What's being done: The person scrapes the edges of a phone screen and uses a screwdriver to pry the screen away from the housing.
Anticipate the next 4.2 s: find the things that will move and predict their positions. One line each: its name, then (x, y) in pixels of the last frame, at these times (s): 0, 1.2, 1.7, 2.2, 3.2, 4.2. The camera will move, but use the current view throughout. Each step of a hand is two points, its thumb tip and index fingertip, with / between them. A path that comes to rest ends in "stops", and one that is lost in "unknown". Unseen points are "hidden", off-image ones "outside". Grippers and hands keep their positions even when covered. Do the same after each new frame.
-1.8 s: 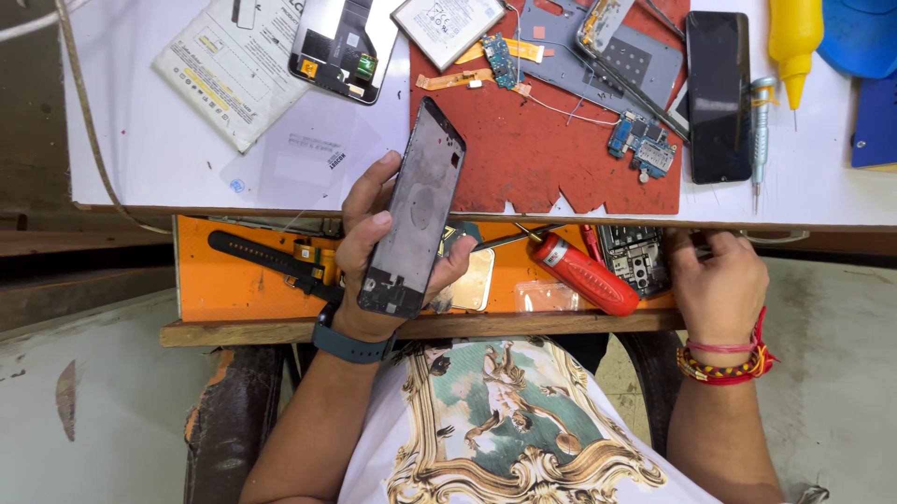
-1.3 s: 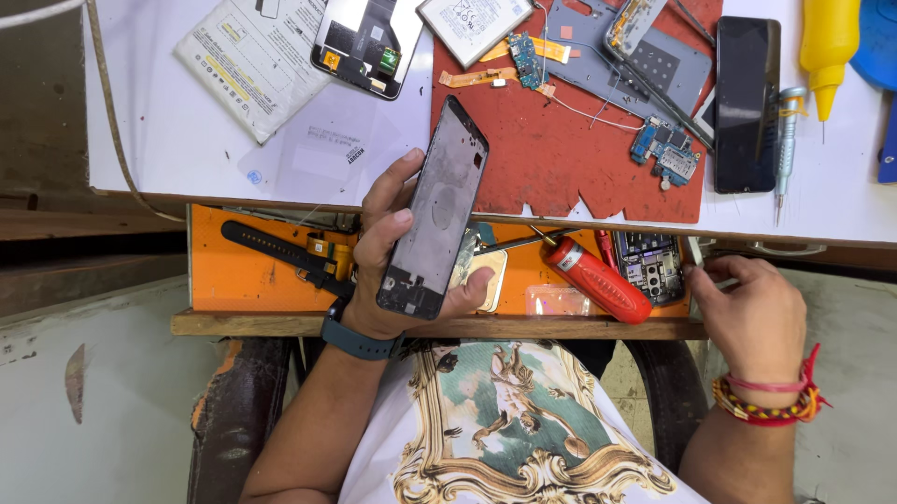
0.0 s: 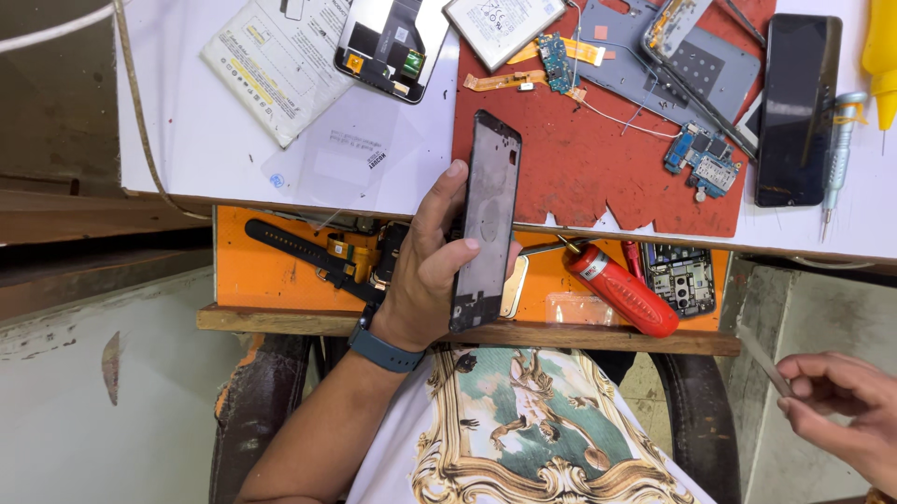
black and silver phone frame: (486, 221) (514, 232) (514, 233) (511, 233) stops
metal tweezers: (768, 367) (666, 302) (659, 305) (632, 302) (626, 284) (610, 269)
left hand: (509, 245)/(474, 237) (506, 247)/(528, 213) (505, 246)/(527, 212) (500, 247)/(525, 212) stops
right hand: (786, 404)/(782, 376) (606, 267)/(639, 273) (598, 264)/(632, 271) (584, 258)/(618, 276) (574, 241)/(605, 254) (557, 230)/(583, 244)

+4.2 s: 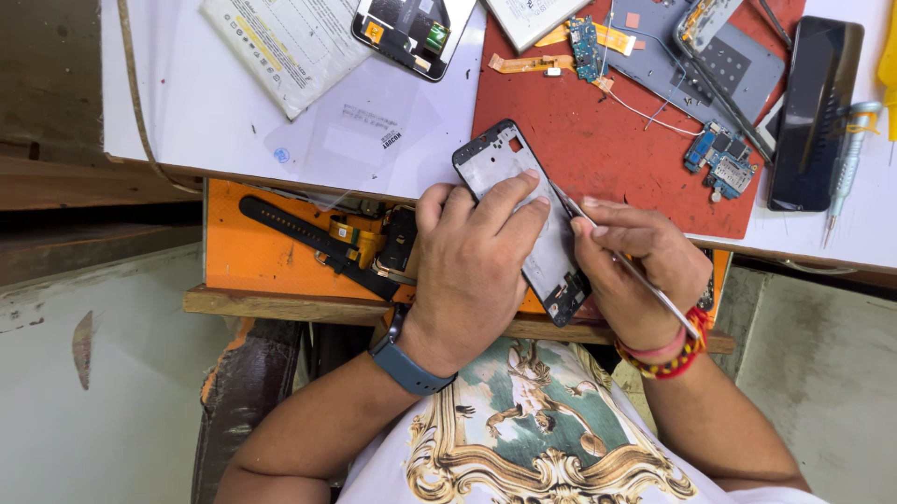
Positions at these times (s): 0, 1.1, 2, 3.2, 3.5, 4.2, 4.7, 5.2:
metal tweezers: (628, 262) (621, 247) (642, 236) (634, 222) (626, 218) (603, 197) (598, 188) (606, 188)
right hand: (574, 220)/(602, 236) (574, 211)/(600, 223) (581, 203)/(609, 212) (573, 189)/(609, 209) (565, 181)/(604, 204) (541, 156)/(578, 173) (534, 151)/(570, 167) (539, 153)/(570, 163)

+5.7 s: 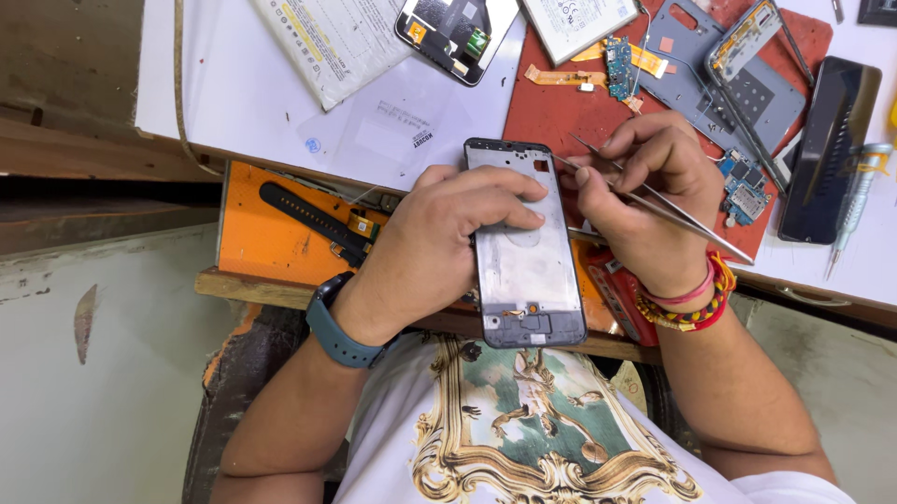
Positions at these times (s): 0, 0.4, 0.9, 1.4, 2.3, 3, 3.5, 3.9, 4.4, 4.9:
black and silver phone frame: (524, 241) (524, 238) (520, 237) (518, 238) (517, 239) (517, 239) (518, 238) (518, 240) (540, 278) (544, 393)
metal tweezers: (659, 204) (650, 208) (652, 208) (651, 211) (635, 210) (635, 211) (641, 212) (649, 210) (682, 215) (755, 311)
left hand: (513, 237)/(532, 223) (507, 236)/(536, 224) (505, 233)/(529, 224) (507, 238)/(527, 228) (502, 236)/(526, 231) (500, 234)/(526, 229) (505, 240)/(527, 229) (505, 241)/(526, 237) (535, 287)/(550, 278) (551, 415)/(555, 393)
right hand: (587, 171)/(629, 186) (582, 170)/(622, 186) (585, 168)/(624, 190) (586, 172)/(623, 194) (566, 171)/(608, 188) (569, 168)/(607, 193) (575, 170)/(614, 196) (589, 168)/(626, 187) (633, 162)/(648, 163) (645, 275)/(645, 260)

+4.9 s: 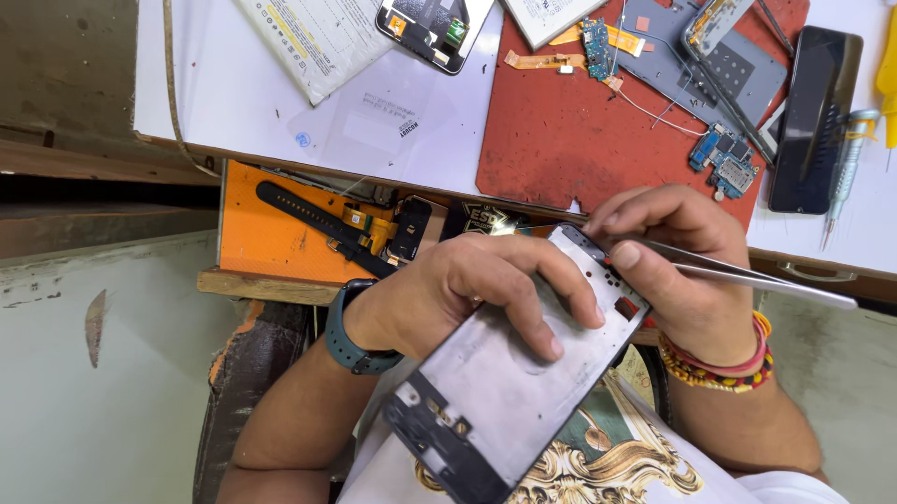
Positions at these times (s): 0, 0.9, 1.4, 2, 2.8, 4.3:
black and silver phone frame: (519, 364) (481, 218) (477, 220) (453, 160) (428, 145) (430, 141)
metal tweezers: (732, 276) (699, 292) (685, 304) (697, 250) (611, 234) (604, 233)
left hand: (525, 385)/(530, 363) (550, 293)/(521, 153) (545, 294)/(519, 168) (496, 185)/(466, 112) (453, 154)/(433, 101) (455, 150)/(438, 101)
right hand: (622, 248)/(622, 233) (612, 291)/(623, 192) (587, 333)/(603, 204) (626, 216)/(647, 219) (544, 201)/(572, 213) (541, 203)/(566, 210)

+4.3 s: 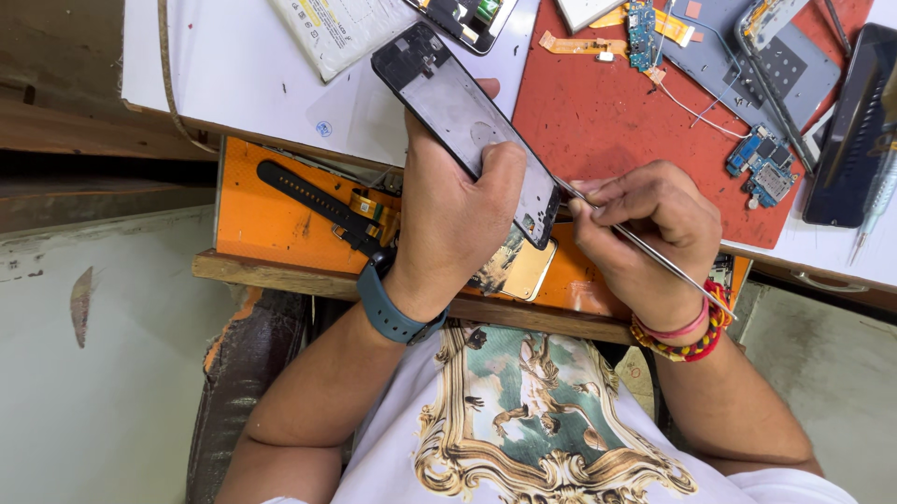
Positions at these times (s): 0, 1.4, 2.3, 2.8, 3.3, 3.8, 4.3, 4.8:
black and silver phone frame: (468, 134) (468, 138) (478, 161) stops
metal tweezers: (645, 248) (643, 246) (644, 274) (642, 274) (636, 270) (630, 270) (626, 266) (661, 314)
left hand: (496, 146)/(482, 91) (497, 151)/(483, 99) (501, 168)/(490, 120) stops
right hand: (578, 208)/(606, 219) (571, 205)/(600, 216) (569, 227)/(599, 247) (569, 228)/(598, 244) (564, 226)/(596, 242) (564, 226)/(596, 242) (563, 225)/(595, 241) (627, 197)/(625, 203)

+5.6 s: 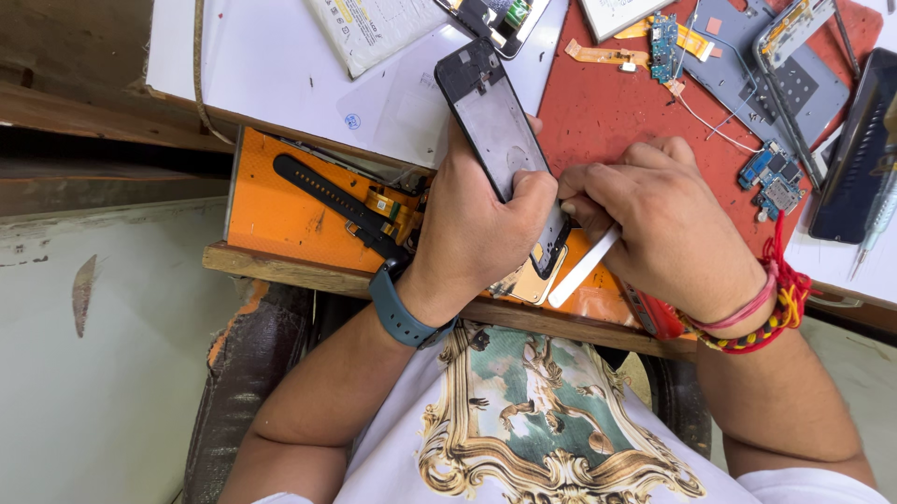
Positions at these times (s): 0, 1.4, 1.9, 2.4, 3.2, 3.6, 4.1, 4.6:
metal tweezers: (600, 249) (740, 240) (669, 270) (664, 264) (658, 266) (649, 265) (659, 262) (659, 266)
right hand: (585, 213)/(567, 194) (706, 190)/(662, 210) (594, 221)/(628, 237) (586, 218)/(623, 235) stops

